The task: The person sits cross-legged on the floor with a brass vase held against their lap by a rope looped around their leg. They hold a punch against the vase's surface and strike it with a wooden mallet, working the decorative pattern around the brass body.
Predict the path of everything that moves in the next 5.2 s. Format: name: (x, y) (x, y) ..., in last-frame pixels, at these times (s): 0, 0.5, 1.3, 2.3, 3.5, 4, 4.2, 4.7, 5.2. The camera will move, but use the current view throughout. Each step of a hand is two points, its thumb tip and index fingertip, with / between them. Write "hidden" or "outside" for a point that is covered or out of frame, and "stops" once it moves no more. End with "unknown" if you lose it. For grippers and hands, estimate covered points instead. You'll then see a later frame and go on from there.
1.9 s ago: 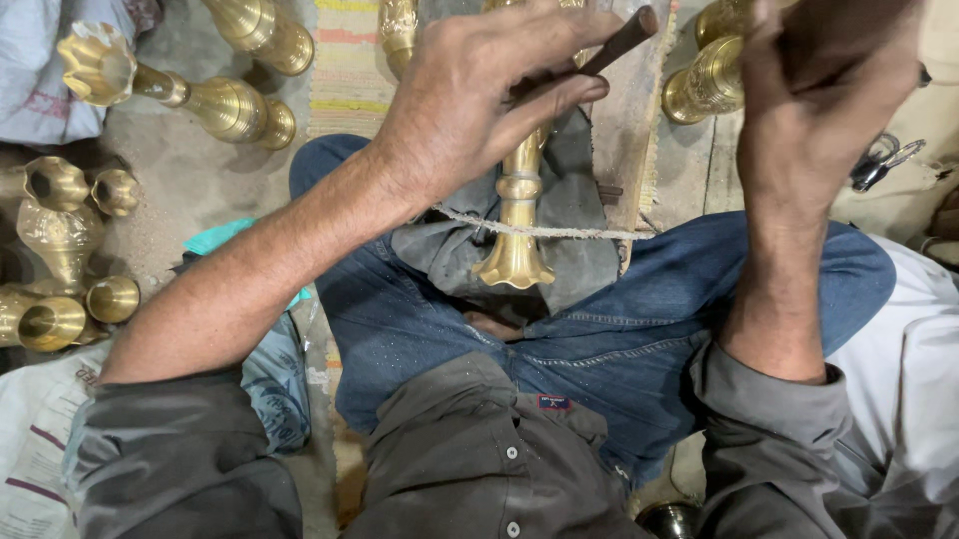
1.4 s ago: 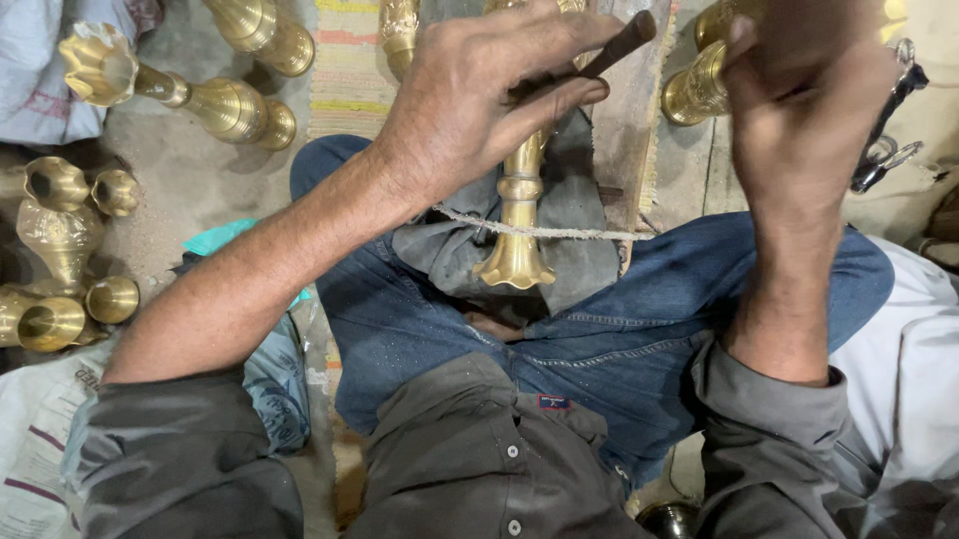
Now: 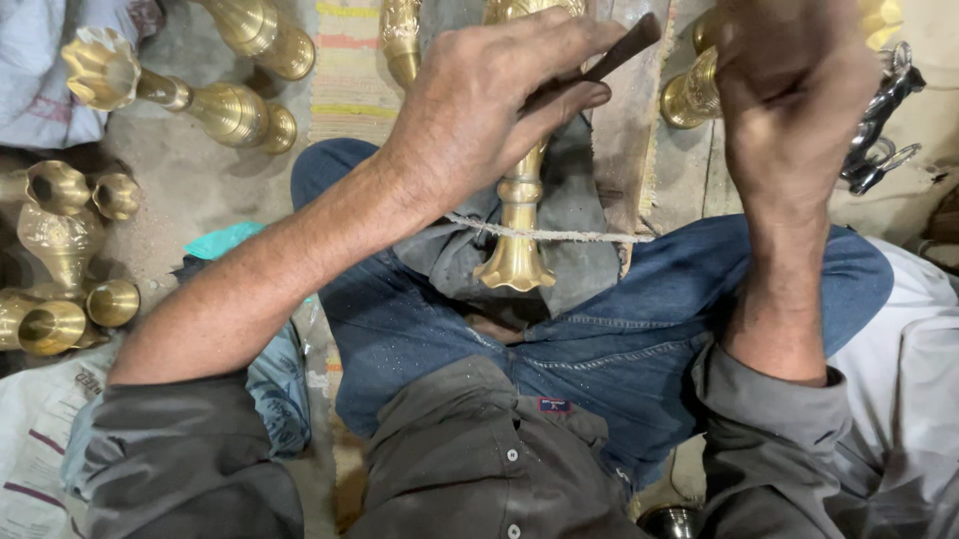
engraved brass vase: (521, 162) (521, 162) (529, 95) (529, 167) stops
dark metal punch: (605, 63) (607, 66) hidden (531, 89) hidden (542, 96) (544, 91) (548, 84) (553, 90)
wooden block mallet: (779, 37) (779, 38) (648, 1) (630, 20) (647, 68) (684, 51) (696, 49) (795, 37) (658, 40)
left hand: (592, 98)/(607, 35) (595, 99)/(604, 37) (459, 53)/outside (550, 113)/(532, 99) (549, 131)/(538, 96) (556, 122)/(530, 76) (558, 124)/(536, 77) (559, 120)/(536, 67) (562, 123)/(552, 80)
right hand: (733, 69)/(777, 50) (720, 61)/(763, 42) (606, 53)/outside (773, 46)/(794, 9) (779, 91)/(784, 29) (768, 100)/(778, 39) (764, 99)/(770, 41) (766, 68)/(746, 44) (742, 76)/(776, 77)

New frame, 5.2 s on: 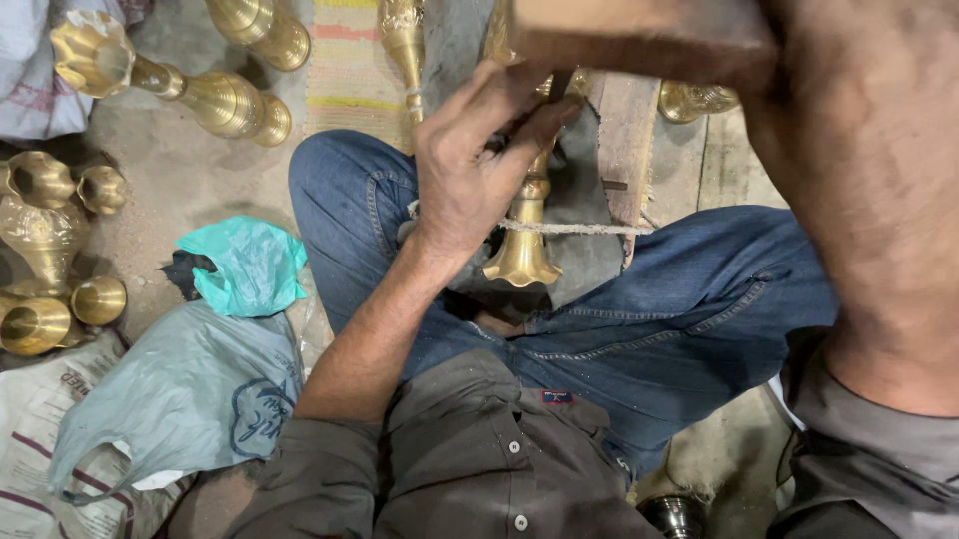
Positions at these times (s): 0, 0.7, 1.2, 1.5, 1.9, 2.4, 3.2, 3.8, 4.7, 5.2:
engraved brass vase: (541, 157) (541, 157) (541, 157) (541, 157) (541, 157) (541, 157) (541, 157) (542, 107) (544, 68) (544, 68)
dark metal punch: (559, 84) (561, 84) (567, 78) (567, 78) (568, 80) (567, 88) (566, 94) (381, 87) (546, 51) (558, 54)
wooden block mallet: (667, 36) (668, 34) (762, 30) (690, 28) (771, 42) (673, 40) (676, 53) (551, 321) (685, 64) outside
left hand: (568, 118)/(559, 74) (570, 116)/(556, 69) (568, 124)/(560, 67) (569, 123)/(562, 72) (565, 125)/(556, 68) (559, 131)/(557, 75) (568, 135)/(564, 84) (398, 93)/(386, 56) (555, 98)/(544, 34) (561, 94)/(552, 42)
right hand: (749, 72)/(782, 74) (768, 50)/(749, 36) (744, 65)/(802, 88) (756, 77)/(772, 57) (766, 69)/(777, 33) (763, 78)/(777, 51) (740, 89)/(771, 50) (576, 325)/(565, 272) (708, 108)/(723, 87) (762, 51)/(775, 9)

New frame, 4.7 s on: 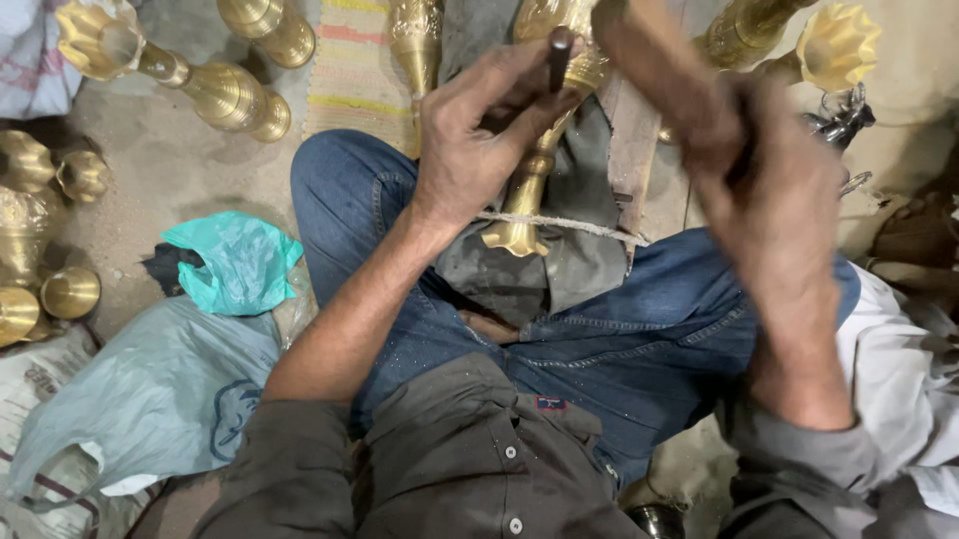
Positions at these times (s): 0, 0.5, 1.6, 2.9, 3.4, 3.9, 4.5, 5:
engraved brass vase: (548, 132) (548, 132) (548, 132) (565, 62) (563, 73) (560, 85) stops
dark metal punch: (557, 66) (569, 69) (570, 65) (588, 191) (537, 58) (595, 55) (594, 68) (591, 70)
wooden block mallet: (686, 87) (765, 24) (776, 51) hidden hidden (706, 10) (752, 39) (716, 54)
left hand: (563, 111)/(557, 49) (569, 107)/(565, 57) (564, 106)/(561, 50) (602, 218)/(599, 170) (550, 97)/(539, 35) (593, 106)/(594, 50) (585, 109)/(584, 62) (577, 103)/(583, 49)
right hand: (705, 129)/(721, 110) (755, 79)/(770, 42) (758, 98)/(778, 65) unknown

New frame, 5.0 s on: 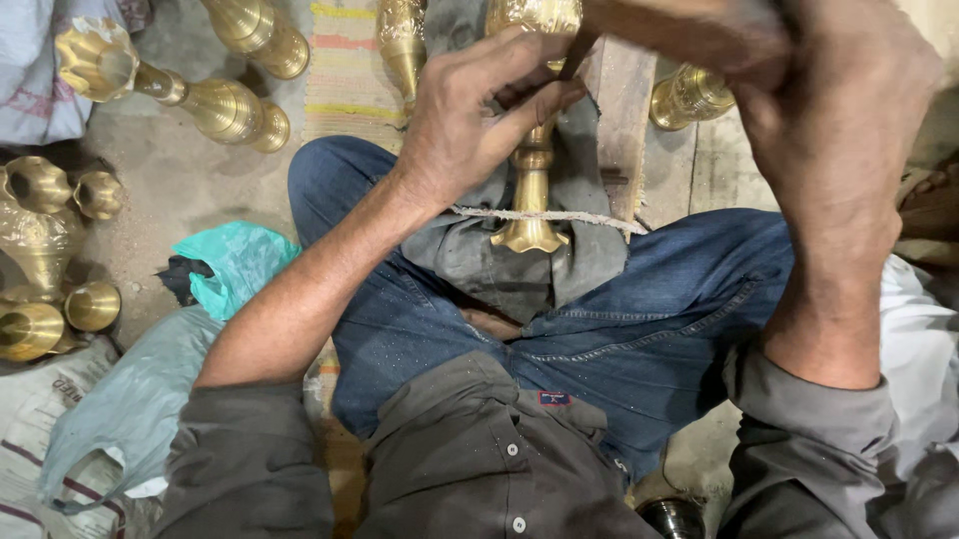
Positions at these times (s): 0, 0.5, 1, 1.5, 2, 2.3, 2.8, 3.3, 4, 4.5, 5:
dark metal punch: (574, 58) (577, 53) (577, 51) (575, 56) (578, 54) (578, 55) (579, 55) (580, 53) (578, 57) (447, 27) (572, 36)
wooden block mallet: (704, 33) (792, 37) (776, 39) (709, 40) (807, 41) (740, 33) (714, 39) (810, 47) (714, 39) outside (678, 3)
left hand: (562, 93)/(564, 38) (571, 99)/(571, 43) (565, 97)/(570, 40) (570, 96)/(575, 39) (568, 93)/(575, 32) (564, 93)/(571, 32) (565, 91)/(573, 42) (565, 93)/(574, 39) (557, 93)/(569, 36) (468, 49)/(459, 7) (563, 81)/(571, 8)
right hand: (766, 74)/(786, 46) (750, 91)/(793, 106) (748, 86)/(794, 68) (779, 89)/(787, 56) (753, 90)/(796, 99) (755, 83)/(791, 62) (765, 97)/(793, 30) (775, 98)/(805, 46) (753, 100)/(799, 62) (576, 48)/(612, 6) (631, 17)/outside

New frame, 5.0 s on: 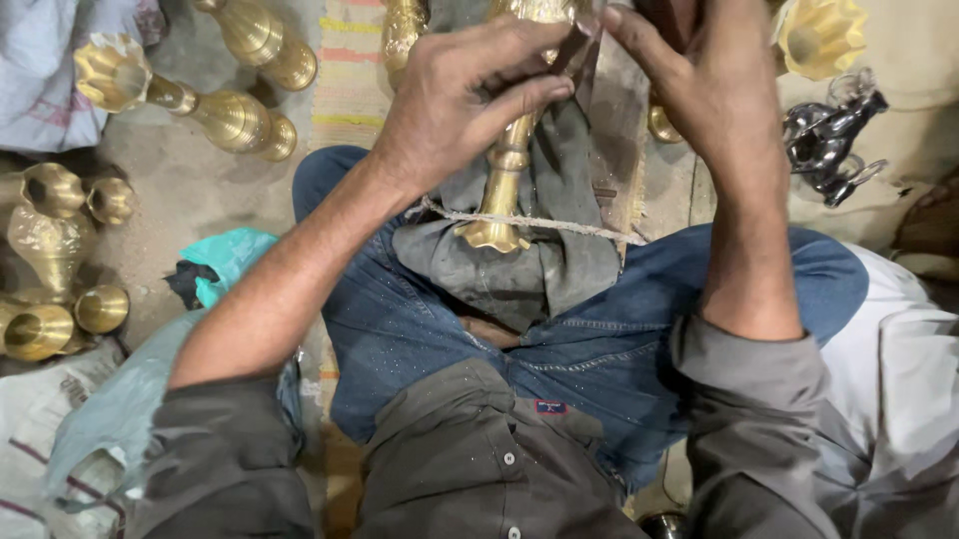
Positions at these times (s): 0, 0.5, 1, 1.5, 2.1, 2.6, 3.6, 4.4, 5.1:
engraved brass vase: (524, 72) (524, 72) (524, 72) (524, 72) (524, 72) (524, 72) (526, 67) (526, 44) (526, 44)
dark metal punch: (568, 52) (572, 62) (568, 65) (569, 62) (568, 71) (577, 66) (452, 17) (527, 83) hidden
wooden block mallet: (674, 21) (683, 36) (668, 42) (734, 46) (678, 43) (756, 45) (643, 7) (634, 38) (626, 65)
left hand: (560, 96)/(567, 26) (554, 102)/(558, 52) (557, 105)/(564, 47) (557, 102)/(565, 47) (559, 103)/(566, 53) (564, 100)/(582, 41) (478, 42)/(469, 7) (547, 101)/(535, 68) (525, 113)/(510, 74)
right hand: (628, 34)/outside (670, 37)/(705, 36) (739, 52)/(748, 45) (696, 57)/(731, 62) (699, 57)/(731, 54) (716, 50)/(756, 18) (583, 39)/(632, 17) (681, 11)/outside (732, 73)/(766, 40)

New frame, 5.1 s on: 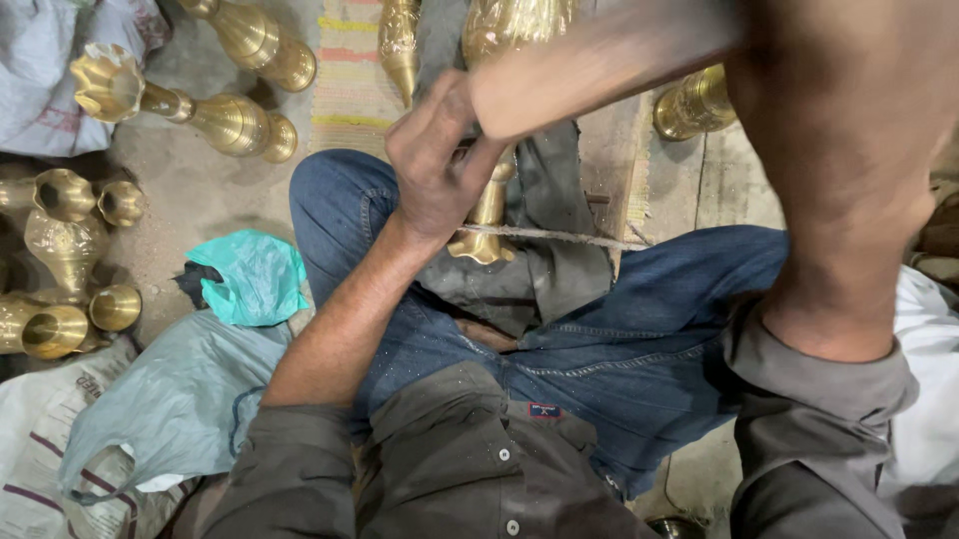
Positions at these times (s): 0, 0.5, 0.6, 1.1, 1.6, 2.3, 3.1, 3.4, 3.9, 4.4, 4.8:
dark metal punch: hidden hidden hidden hidden (512, 83) (520, 80) (527, 73) (528, 72) (530, 70) (532, 67) (525, 81)
wooden block mallet: (622, 63) (606, 70) (627, 47) (630, 46) (676, 42) (658, 28) (663, 21) (617, 32) (609, 37) (645, 20) (620, 29)
left hand: (519, 114)/(499, 75) (527, 119)/(490, 66) (525, 120)/(486, 66) (519, 113)/(488, 75) (524, 111)/(506, 79) (528, 109)/(511, 72) (537, 108)/(525, 67) (543, 105)/(532, 64) stops
right hand: (734, 70)/(770, 35) (734, 64)/(756, 30) (736, 67)/(755, 34) (744, 60)/(750, 32) (750, 48)/(735, 22) (735, 49)/(732, 28) (719, 40)/(707, 2) (732, 35)/(712, 8) (736, 39)/(731, 7) (728, 37)/(743, 20) (739, 41)/(749, 31)

